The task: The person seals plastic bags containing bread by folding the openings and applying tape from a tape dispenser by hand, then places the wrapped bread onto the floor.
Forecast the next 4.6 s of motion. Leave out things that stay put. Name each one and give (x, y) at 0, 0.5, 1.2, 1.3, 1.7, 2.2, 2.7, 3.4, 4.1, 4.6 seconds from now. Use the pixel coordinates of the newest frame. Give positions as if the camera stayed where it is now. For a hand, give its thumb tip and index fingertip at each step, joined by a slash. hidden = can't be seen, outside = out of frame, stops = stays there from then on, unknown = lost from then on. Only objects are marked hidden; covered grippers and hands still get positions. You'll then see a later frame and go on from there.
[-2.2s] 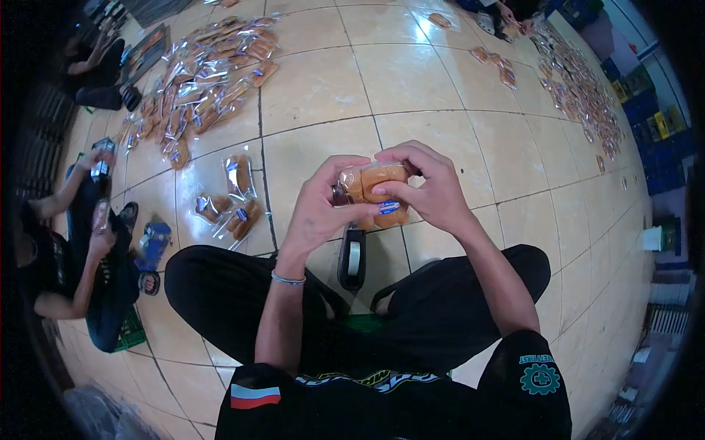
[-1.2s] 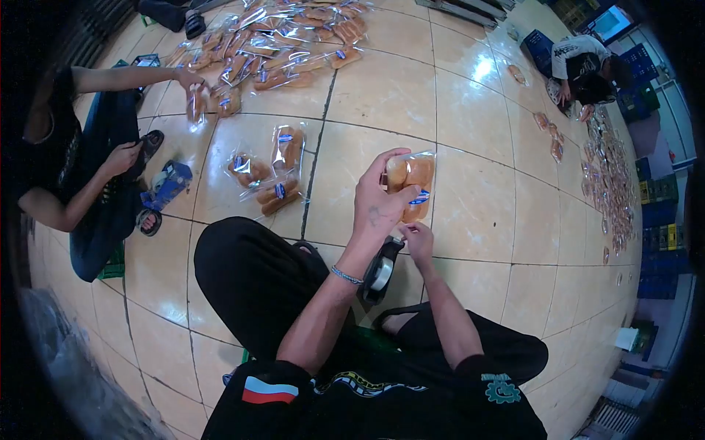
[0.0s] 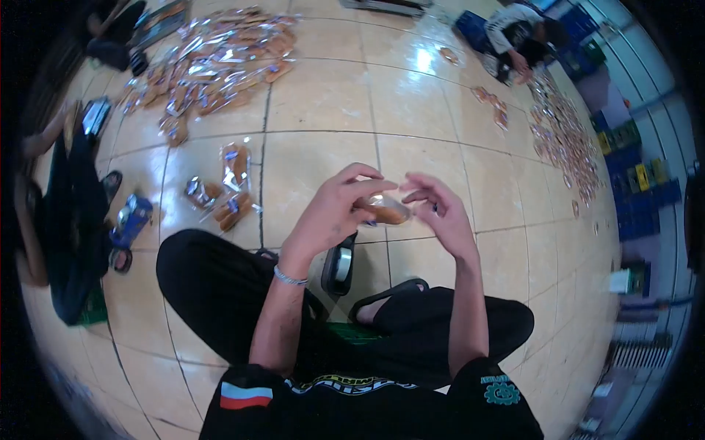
bread in clear plastic bag: (232, 210) (232, 210) (280, 206) (303, 212) (314, 212) (350, 179) (397, 193) (433, 183) (445, 209) (436, 216)
bread in clear plastic bag: (236, 166) (236, 166) (312, 169) (324, 174) (373, 198) stops
bread in clear plastic bag: (203, 192) (203, 192) (250, 170) (279, 172) (308, 175) hidden hidden hidden hidden hidden
left hand: (371, 216)/(393, 189) (356, 194)/(354, 153) (267, 141)/(274, 132) (272, 140)/(279, 132) (275, 136)/(280, 130) (335, 152)/(325, 136) (397, 172)/(396, 157) (423, 155)/(392, 110) (430, 165)/(432, 152) (423, 176)/(423, 169)
right hand: (416, 189)/(415, 174) (370, 200)/(376, 187) (287, 216)/(280, 178) (309, 221)/(312, 183) (310, 224)/(326, 197) (357, 197)/(358, 181) (413, 180)/(410, 157) (450, 166)/(467, 134) (453, 170)/(442, 153) (450, 176)/(450, 169)

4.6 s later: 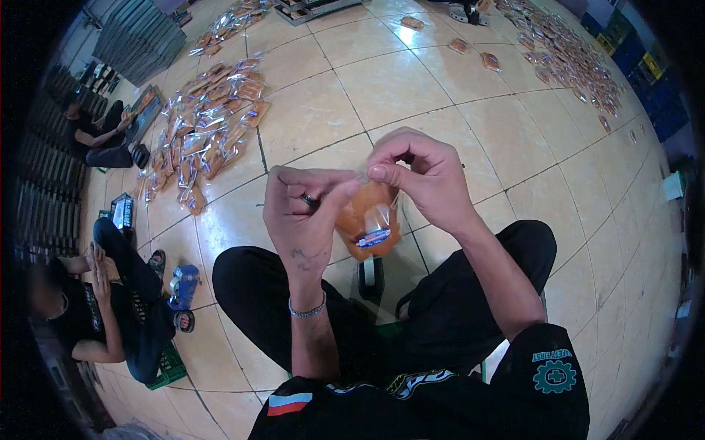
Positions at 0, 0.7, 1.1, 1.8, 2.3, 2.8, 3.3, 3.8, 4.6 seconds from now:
bread in clear plastic bag: (368, 219) (384, 212) (375, 197) (369, 214) (334, 212) (266, 197) (248, 199) (247, 202) (293, 211)
left hand: (345, 182)/(340, 177) (350, 176)/(348, 172) (361, 190)/(349, 174) (346, 184)/(348, 185) (335, 189)/(334, 179) (314, 191)/(285, 164) (289, 182)/(270, 165) (296, 188)/(276, 167) (319, 210)/(316, 186)
right hand: (374, 170)/(372, 162) (372, 176)/(370, 163) (383, 179)/(380, 166) (374, 176)/(379, 182) (367, 209)/(358, 182) (376, 235)/(382, 230) (366, 249)/(367, 241) (362, 210)/(363, 207) (337, 179)/(332, 179)

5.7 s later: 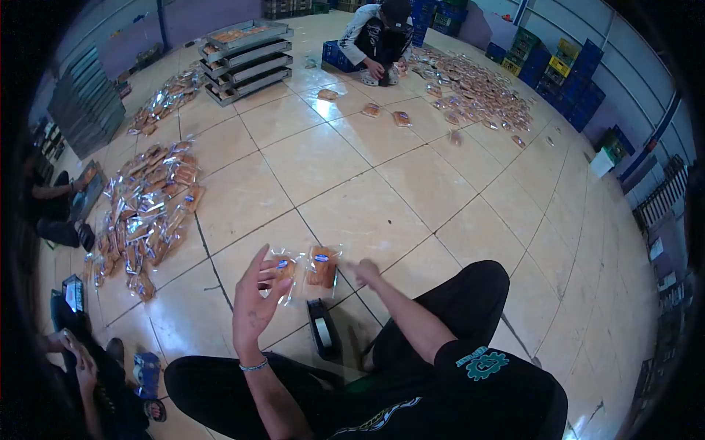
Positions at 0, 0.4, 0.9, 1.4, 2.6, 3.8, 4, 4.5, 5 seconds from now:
bread in clear plastic bag: (322, 266) (321, 258) (300, 285) (287, 274) (311, 271) (282, 191) (264, 207) (246, 178) (264, 178)
left hand: (290, 279)/(267, 243) (285, 279)/(267, 246) (318, 278)/(289, 236) (274, 260)/(256, 240) outside/(518, 419) (275, 203)/(242, 149) (272, 192)/(243, 149) (234, 148)/(187, 137) (251, 157)/(239, 126)
right hand: (346, 260)/(354, 265) (320, 262)/(325, 265) (286, 258)/(280, 248) (254, 241)/(256, 234) (309, 241)/(310, 236) (304, 178)/(301, 177) (280, 149)/(278, 128) (253, 153)/(275, 110) (270, 143)/(269, 115)

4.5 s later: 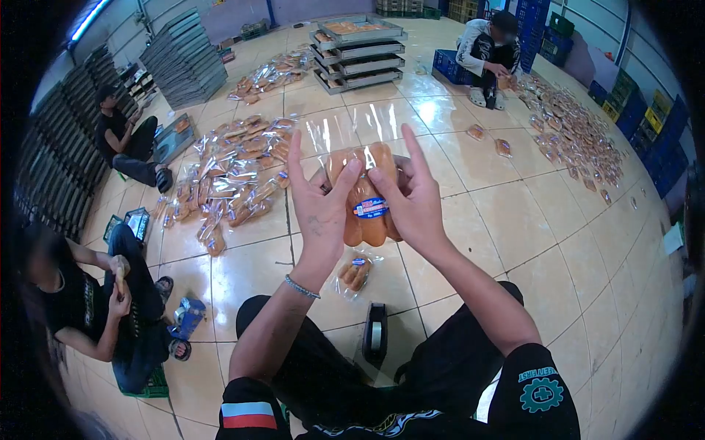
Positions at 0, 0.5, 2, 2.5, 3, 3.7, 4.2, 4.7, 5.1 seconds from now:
bread in clear plastic bag: (366, 195) (381, 201) (396, 223) (389, 239) (393, 221) (372, 240) (337, 203) (305, 194) (295, 205)
left hand: (358, 161)/(308, 134) (373, 173)/(364, 139) (380, 186)/(381, 167) (381, 190)/(378, 182) (386, 202)/(375, 196) (352, 201)/(354, 199) (348, 196)/(338, 164) (312, 178)/(304, 158) (302, 191)/(299, 172)
right hand: (374, 168)/(399, 129) (393, 165)/(394, 136) (402, 184)/(400, 176) (398, 201)/(397, 194) (404, 204)/(408, 198) (382, 223)/(381, 204) (389, 246)/(394, 252) (372, 319)/(374, 313) (376, 277)/(377, 276)

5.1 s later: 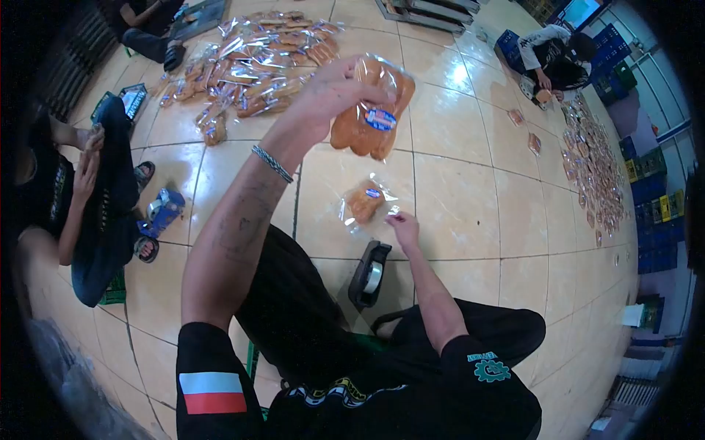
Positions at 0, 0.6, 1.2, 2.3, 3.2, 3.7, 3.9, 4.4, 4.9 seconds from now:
bread in clear plastic bag: (372, 109) (398, 171) (425, 188) hidden hidden hidden hidden hidden hidden
bread in clear plastic bag: (366, 201) (366, 201) (366, 201) (364, 198) (470, 190) (469, 212) (487, 203) (493, 184) (501, 202)
left hand: (395, 95)/(389, 73) (417, 182)/(433, 156) (414, 191)/(457, 169) (393, 178)/(401, 136) (460, 206)/(469, 179) (445, 160)/(444, 131) (456, 218)/(473, 159) (510, 167)/(482, 97) (508, 177)/(512, 145)
right hand: (386, 215)/(387, 215) (448, 159)/(449, 142) (446, 180)/(444, 167) (348, 200)/(366, 213) (487, 191)/(489, 180) (472, 208)/(473, 206) (501, 198)/(505, 199) (502, 175)/(534, 156) (526, 175)/(530, 152)

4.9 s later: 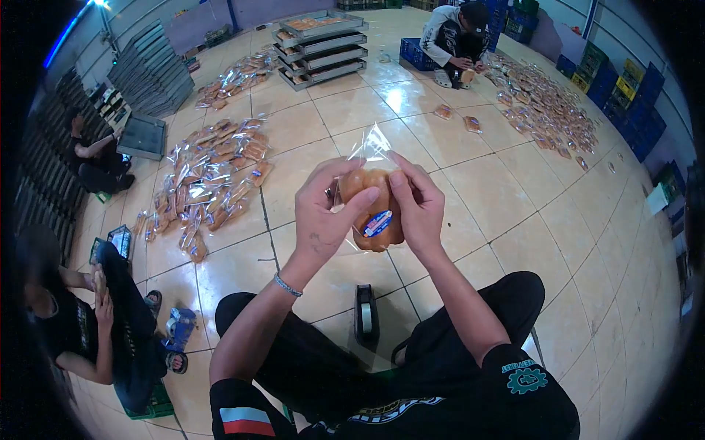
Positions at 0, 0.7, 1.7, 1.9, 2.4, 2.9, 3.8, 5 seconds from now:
bread in clear plastic bag: (372, 207) (371, 218) (373, 227) (368, 236) (367, 219) (358, 241) (320, 221) (328, 226)
left hand: (368, 185)/(360, 158) (348, 174)/(351, 164) (364, 198)/(362, 191) (357, 199)/(355, 191) (359, 202)/(353, 196) (349, 200)/(349, 205) (337, 226)/(343, 194) (341, 232)/(352, 200)
right hand: (391, 171)/(391, 150) (388, 177)/(375, 171) (387, 192)/(387, 187) (378, 196)/(379, 190) (380, 199)/(380, 198) (369, 203)/(372, 216) (363, 299)/(367, 301) (355, 207)/(362, 191)

